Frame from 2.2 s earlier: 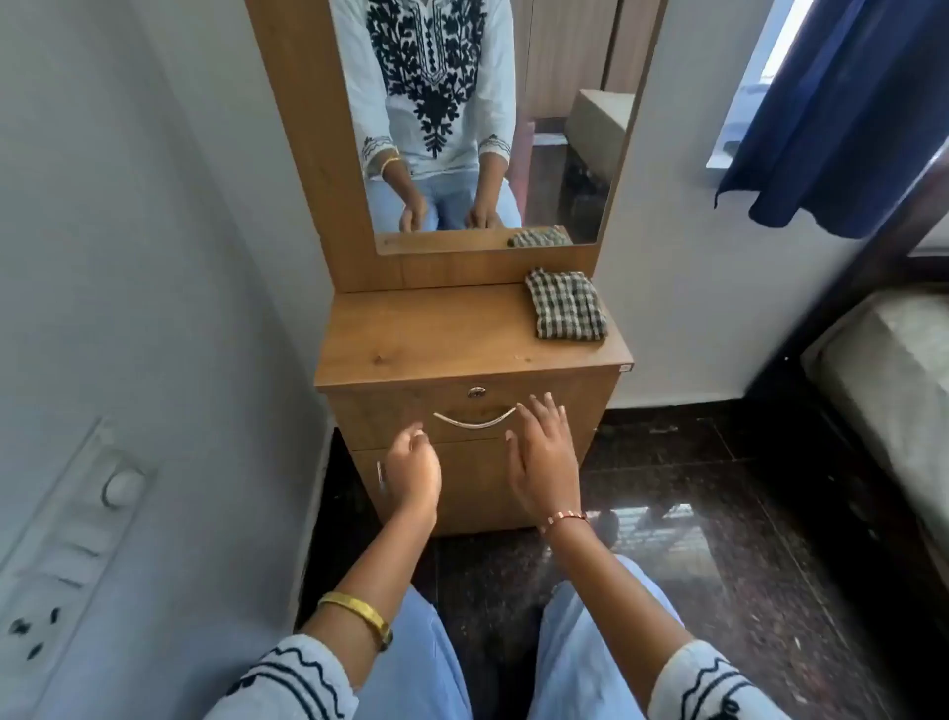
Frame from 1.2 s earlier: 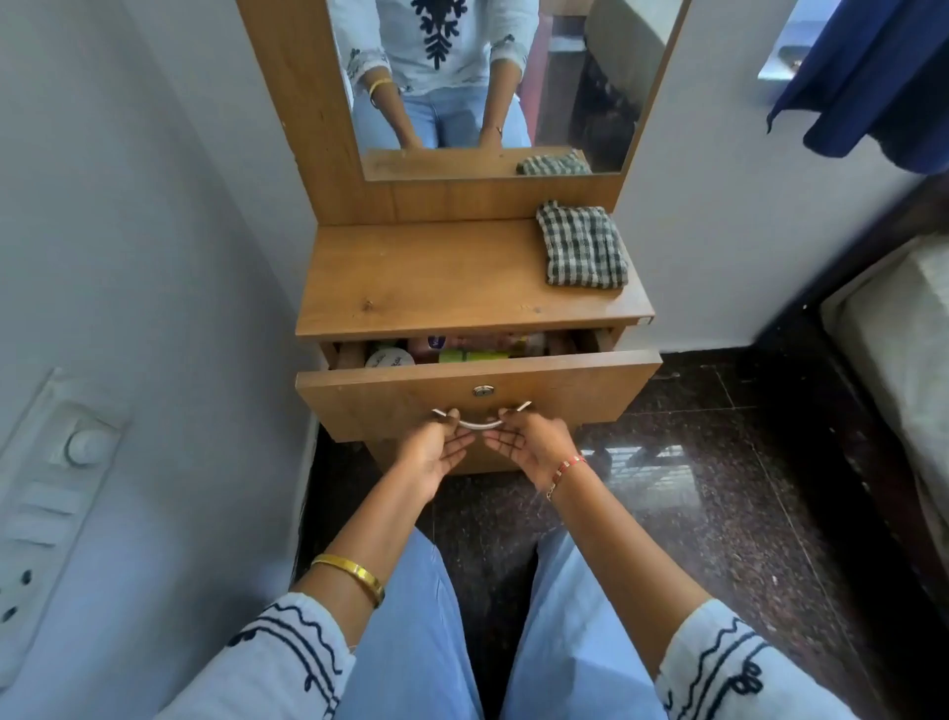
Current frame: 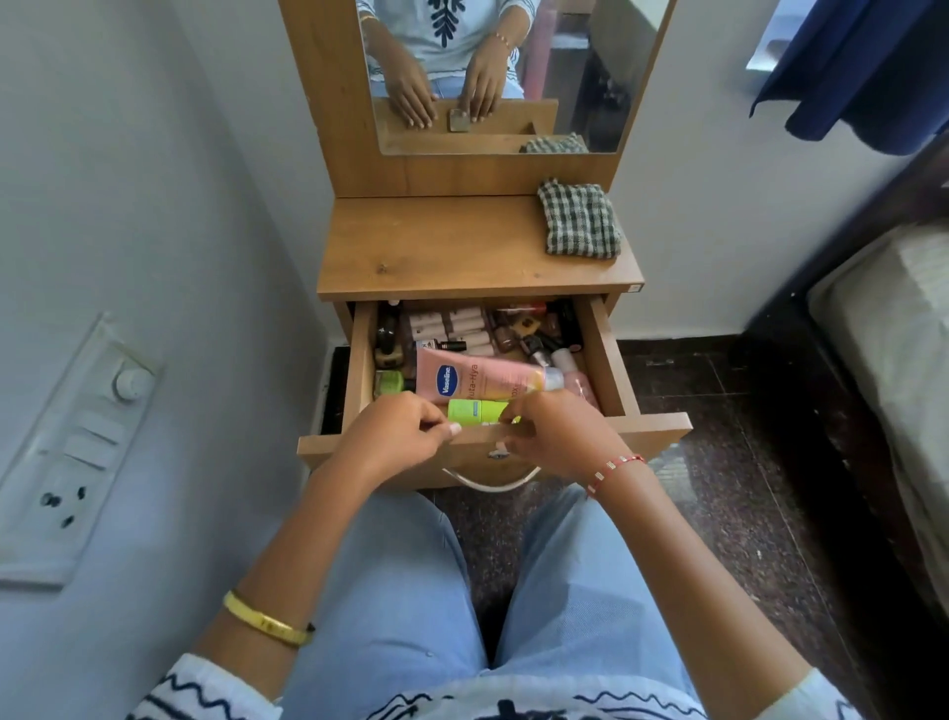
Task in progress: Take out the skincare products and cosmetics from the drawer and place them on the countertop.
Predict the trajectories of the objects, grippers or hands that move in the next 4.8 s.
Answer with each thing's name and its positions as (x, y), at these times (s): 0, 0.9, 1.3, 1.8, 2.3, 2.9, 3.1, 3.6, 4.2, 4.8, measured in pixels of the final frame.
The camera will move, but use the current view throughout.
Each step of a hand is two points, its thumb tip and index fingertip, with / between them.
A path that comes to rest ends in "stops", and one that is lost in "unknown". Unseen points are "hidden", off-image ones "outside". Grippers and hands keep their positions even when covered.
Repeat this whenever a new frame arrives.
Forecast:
wooden dresser drawer: (492, 410) (494, 430) stops
pink Vaseline lotion tube: (483, 379) (492, 404) (495, 389) (488, 345) (446, 346) (450, 349) (428, 322) (366, 257) (360, 240) (361, 232)
small pink bottle: (574, 379) (574, 379) (574, 379) (574, 379) (570, 435) (515, 367) (474, 332) (401, 237) (391, 228) (392, 215)
left hand: (459, 423)/(450, 442) (478, 371)/(478, 369) (491, 402)/(489, 360) (472, 373)/(451, 337) (444, 347)/(419, 331) (445, 348)/(426, 330) (420, 320)/(413, 306) (353, 255)/(337, 221) (367, 265)/(356, 219) (369, 258)/(352, 206)
right hand: (505, 433)/(494, 415) (523, 415)/(522, 395) (511, 409)/(513, 380) (550, 294)/(549, 308) (566, 391)/(563, 379) (498, 384)/(521, 357) (457, 332)/(489, 312) (393, 241)/(419, 234) (401, 243)/(400, 232) (394, 220)/(398, 213)

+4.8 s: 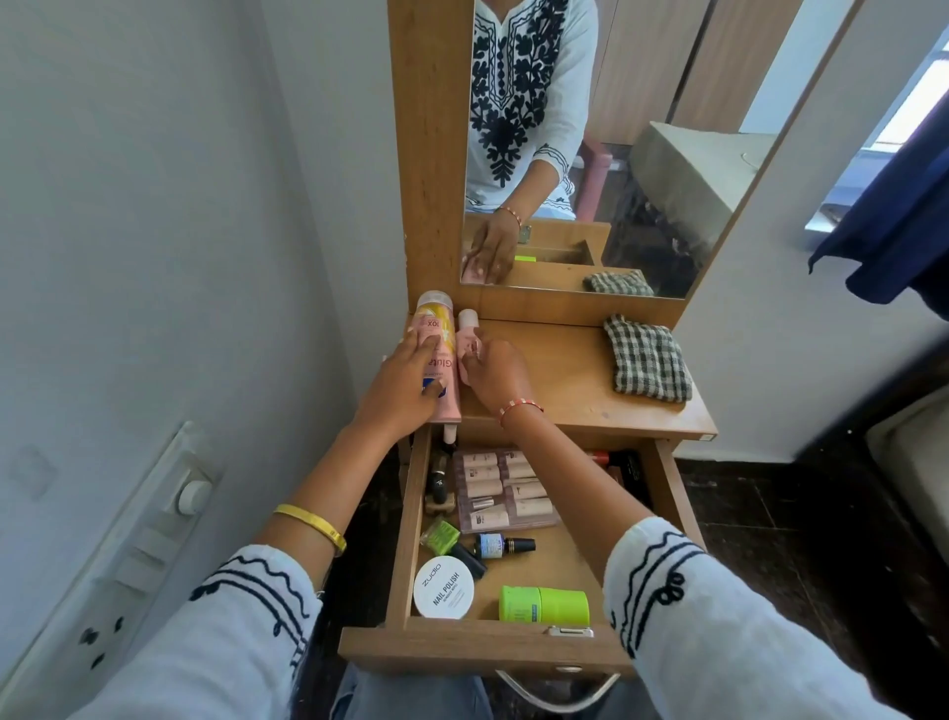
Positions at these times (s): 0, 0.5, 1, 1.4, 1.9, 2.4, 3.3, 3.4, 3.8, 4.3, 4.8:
lime green cylindrical container: (543, 606) (543, 606) (543, 606) (537, 594) (494, 524) (433, 507) (438, 501) (452, 489) (510, 392) (523, 355) (533, 343)
round white jar: (443, 588) (443, 588) (443, 588) (443, 588) (443, 588) (441, 578) (464, 537) (484, 512) (550, 397) (552, 364) (557, 358)
left hand: (439, 381)/(429, 329) (453, 433)/(466, 416) (502, 517)/(519, 520) (524, 567)/(535, 549) (509, 547)/(490, 492) (449, 514)/(427, 486) (457, 514)/(429, 482) (471, 506)/(444, 472) (530, 405)/(502, 376) (536, 371)/(512, 349) (542, 360)/(520, 339)
right hand: (469, 348)/(471, 339) (516, 407)/(511, 398) (551, 603)/(544, 573) (534, 584)/(547, 581) (524, 486)/(520, 510) (456, 585)/(481, 593) (478, 542)/(496, 531) (496, 517)/(512, 508) (566, 402)/(590, 400) (560, 367)/(576, 366) (574, 378)/(561, 360)

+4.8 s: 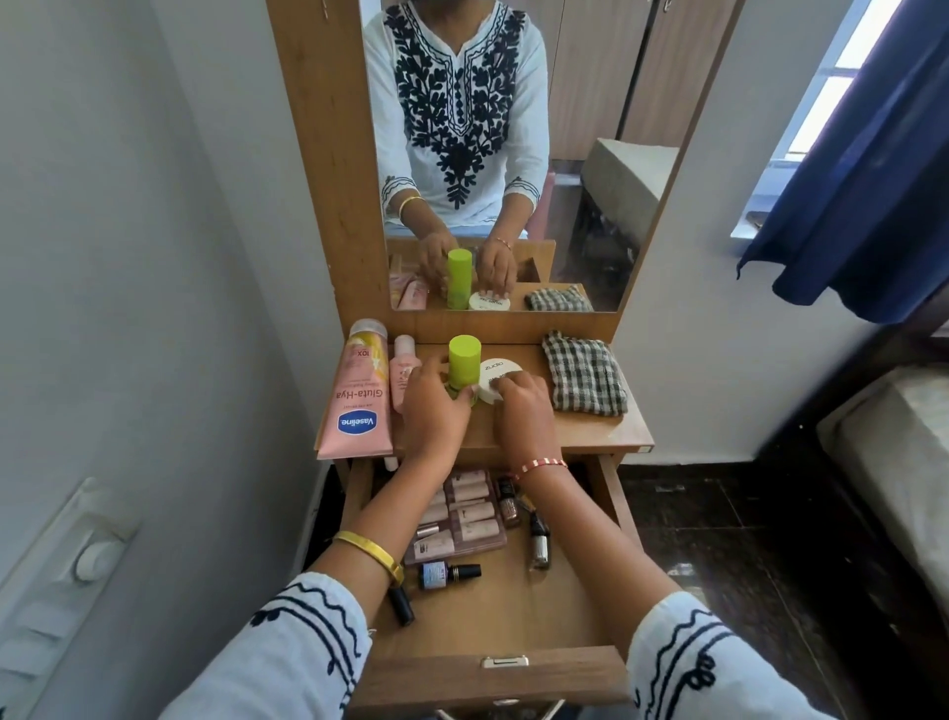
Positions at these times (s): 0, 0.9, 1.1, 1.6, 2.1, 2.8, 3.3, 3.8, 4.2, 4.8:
lime green cylindrical container: (464, 367) (515, 358) (521, 360) (520, 363) (520, 363) (520, 363) (520, 363) (520, 363) (522, 358) (533, 353)
round white jar: (497, 379) (539, 345) (512, 370) stops
clear case of pale pink tubes: (460, 514) (460, 514) (460, 514) (460, 514) (451, 503) (469, 500) (482, 498) (470, 442) (477, 438) (487, 431)
left hand: (475, 383)/(453, 364) (509, 374)/(495, 351) (516, 380)/(502, 355) (474, 445)/(487, 439) (442, 532)/(439, 501) (436, 520)/(422, 490) (446, 525)/(414, 481) (442, 461)/(427, 424) (470, 476)/(432, 419) (476, 467)/(482, 424)
right hand: (510, 399)/(497, 382) (540, 371)/(529, 370) (552, 367)/(541, 343) (518, 447)/(513, 450) (483, 533)/(498, 526) (497, 506)/(508, 499) (530, 509)/(525, 505) (513, 458)/(521, 455) (502, 373)/(541, 347) (521, 354)/(543, 341)

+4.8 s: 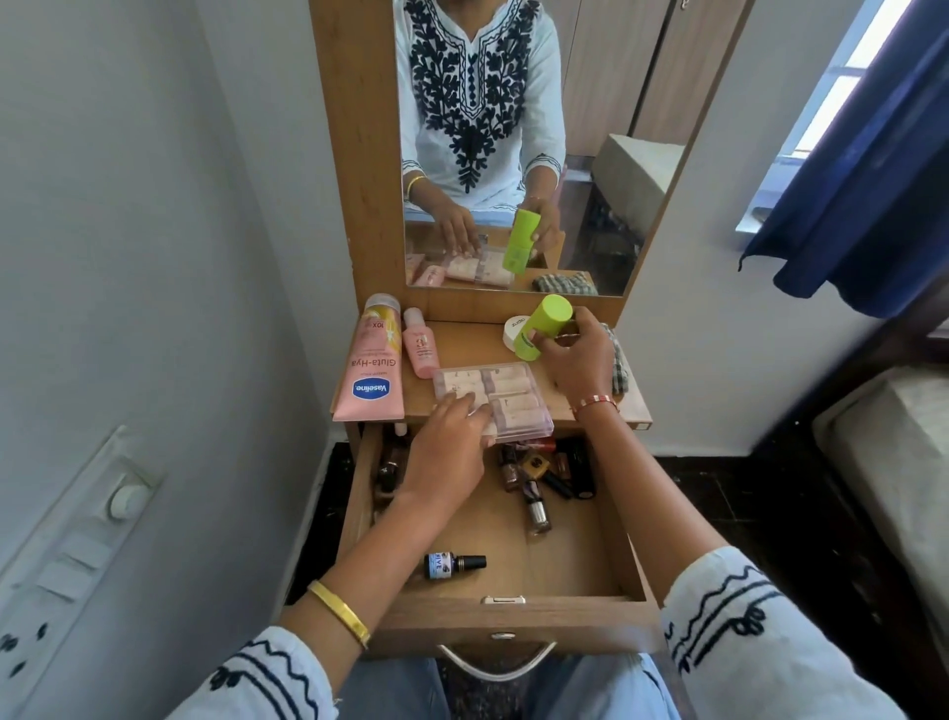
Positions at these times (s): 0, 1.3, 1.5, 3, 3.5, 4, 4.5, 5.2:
lime green cylindrical container: (541, 328) (515, 336) stops
clear case of pale pink tubes: (494, 401) (482, 380) stops
dark nail polish with silver cap: (535, 508) (535, 508) (535, 508) (471, 469) (443, 457) (459, 450) (544, 379) (552, 375)
brown nail polish with grey cap: (509, 469) (509, 469) (509, 469) hidden (489, 457) (507, 458) (576, 379) (572, 379)
left hand: (483, 433)/(489, 395) (465, 402)/(476, 365) (467, 403)/(476, 367) (468, 474)/(457, 452) (439, 463)/(431, 445) (456, 455)/(450, 434) (550, 389)/(543, 373) (553, 384)/(549, 344)
right hand: (530, 329)/(551, 318) (505, 335)/(526, 323) (504, 337)/(525, 320) (501, 452)/(498, 466) (483, 450)/(494, 461) (494, 466)/(495, 462) (561, 393)/(573, 385) (569, 392)/(574, 379)

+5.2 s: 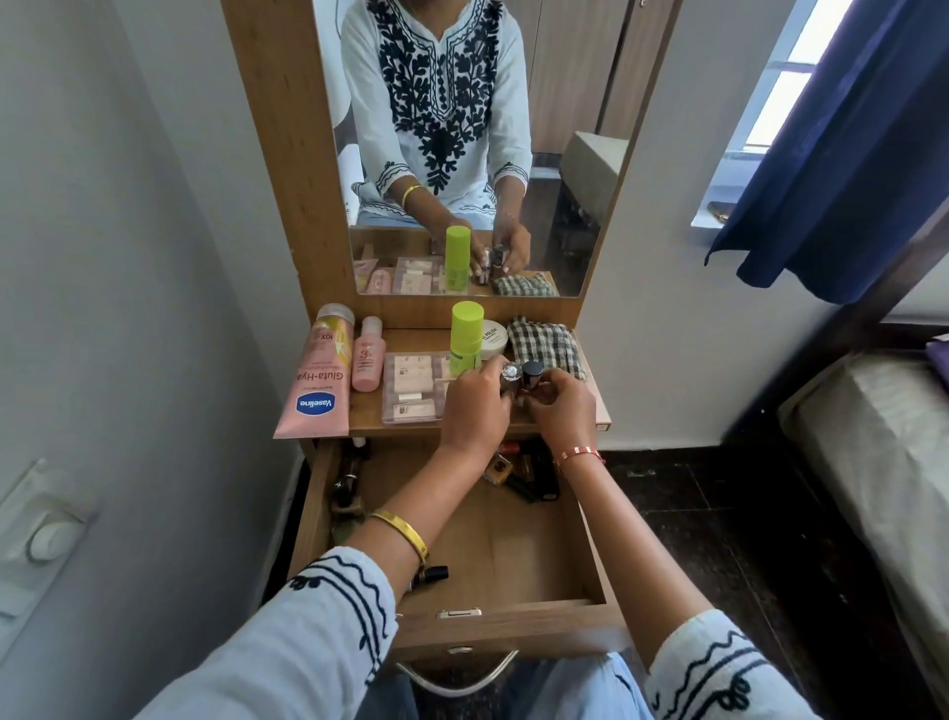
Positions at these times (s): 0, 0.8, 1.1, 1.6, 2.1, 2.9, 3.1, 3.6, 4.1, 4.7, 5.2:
yellow nail polish with black cap: (503, 472) (503, 472) (503, 472) (501, 473) (438, 508) (388, 502) (381, 506) (332, 396) (320, 380) (315, 463) (334, 457)
black bottle with pale blue label: (429, 576) (429, 576) (429, 576) (429, 576) (429, 576) (409, 577) (405, 564) (396, 401) (366, 396) stops
green nail polish with black cap: (346, 531) (346, 531) (346, 531) (346, 531) (346, 531) (346, 531) (346, 531) (346, 531) (346, 531) (344, 556) (362, 517)
left hand: (509, 390)/(503, 349) (499, 399)/(489, 351) (475, 461)/(486, 443) (458, 504)/(468, 493) (424, 524)/(428, 479) (396, 517)/(388, 491) (398, 515)/(393, 495) (356, 406)/(330, 374) (345, 389)/(317, 359) (340, 475)/(315, 448) (354, 468)/(331, 442)
right hand: (527, 397)/(532, 383) (538, 402)/(543, 395) (504, 461)/(505, 465) (523, 489)/(516, 485) (444, 483)/(464, 496) (434, 586)/(435, 563) (420, 551)/(427, 546) (398, 391)/(409, 385) (362, 381)/(364, 366) (352, 572)/(376, 566) (391, 502)/(398, 513)

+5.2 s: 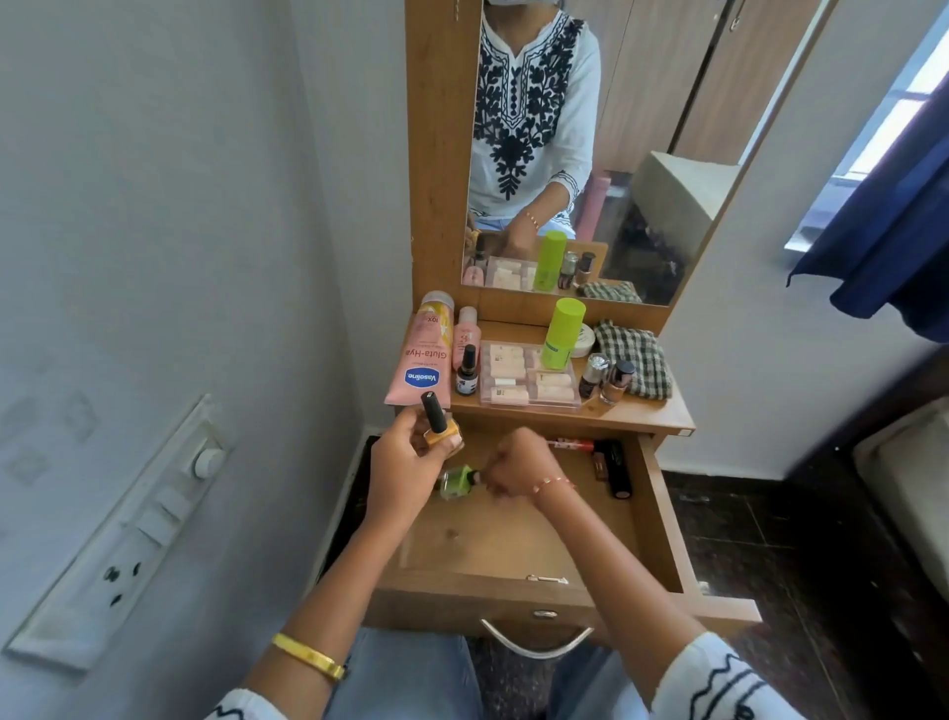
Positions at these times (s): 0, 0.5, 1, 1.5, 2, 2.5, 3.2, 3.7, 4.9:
yellow nail polish with black cap: (439, 425) (505, 354) (513, 350) stops
green nail polish with black cap: (461, 481) (541, 364) stops
nail polish with glossy black cap: hidden hidden hidden hidden hidden (435, 457) (433, 446) (425, 440) (452, 432)
dark nail polish with white cap: (447, 425) (447, 425) (447, 425) (447, 425) (447, 425) (447, 425) (447, 425) hidden (491, 443)
left hand: (459, 435)/(442, 409) (521, 364)/(507, 339) (517, 352)/(516, 340) (513, 338)/(511, 309) (452, 432)/(463, 425) (407, 449)/(429, 436) (445, 445)/(442, 435) (437, 436)/(437, 426) (462, 433)/(450, 408)
right hand: (481, 474)/(488, 484) (540, 349)/(549, 343) (544, 346)/(553, 331) (551, 352)/(556, 358) (477, 470)/(480, 472) (433, 474)/(430, 459) (475, 447)/(464, 444) (433, 421)/(440, 415) (483, 445)/(489, 442)

